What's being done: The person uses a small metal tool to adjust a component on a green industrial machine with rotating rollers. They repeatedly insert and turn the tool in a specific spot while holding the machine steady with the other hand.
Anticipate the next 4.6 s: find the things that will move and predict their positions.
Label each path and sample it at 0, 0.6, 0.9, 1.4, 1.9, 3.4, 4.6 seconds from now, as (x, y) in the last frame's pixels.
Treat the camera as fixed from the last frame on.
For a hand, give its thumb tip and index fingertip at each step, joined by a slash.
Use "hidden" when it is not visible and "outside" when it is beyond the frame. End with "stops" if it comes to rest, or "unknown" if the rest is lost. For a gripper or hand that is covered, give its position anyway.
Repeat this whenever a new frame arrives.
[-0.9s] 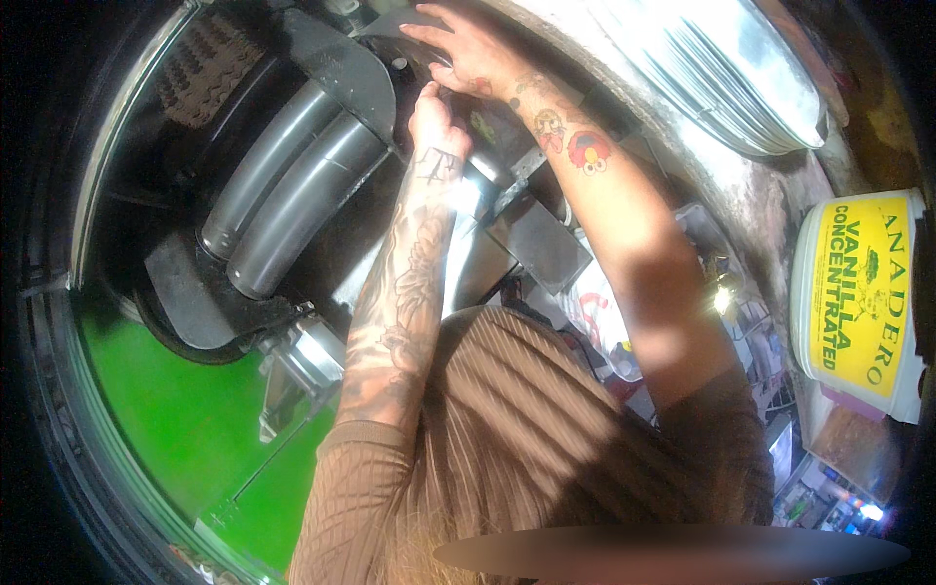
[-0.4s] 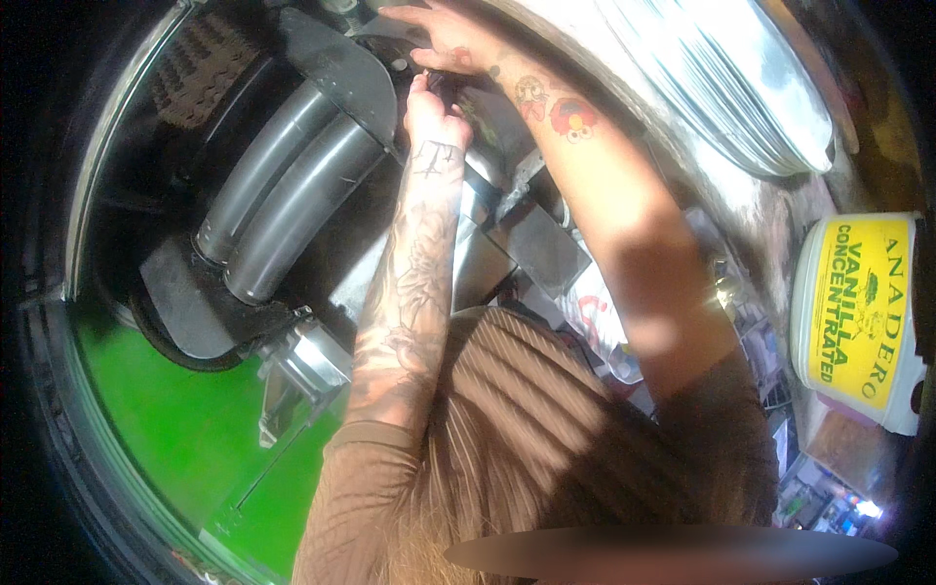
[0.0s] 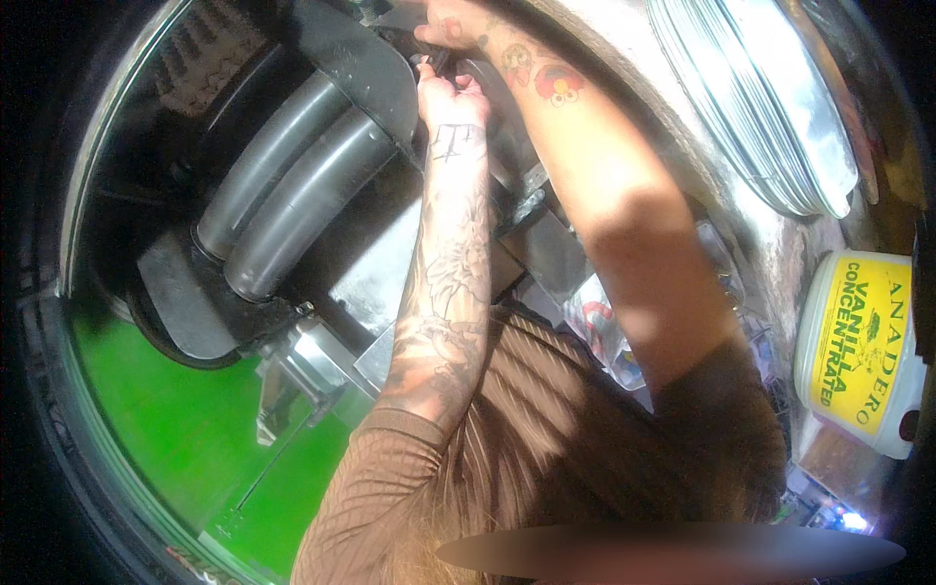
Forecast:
small metal wrench: (434, 63) (432, 69) (442, 75) (448, 72) (439, 70) (453, 81) (498, 230)
left hand: (418, 64)/(428, 55) (416, 67)/(425, 58) (430, 78)/(439, 70) (436, 77)/(449, 70) (419, 71)/(431, 64) (438, 80)/(452, 73) (451, 228)/(475, 224)
right hand: (420, 32)/outside (416, 38)/(392, 10) (427, 43)/(407, 9) (440, 44)/(425, 7) (417, 46)/(403, 25) (442, 60)/(414, 27) (516, 259)/(517, 218)

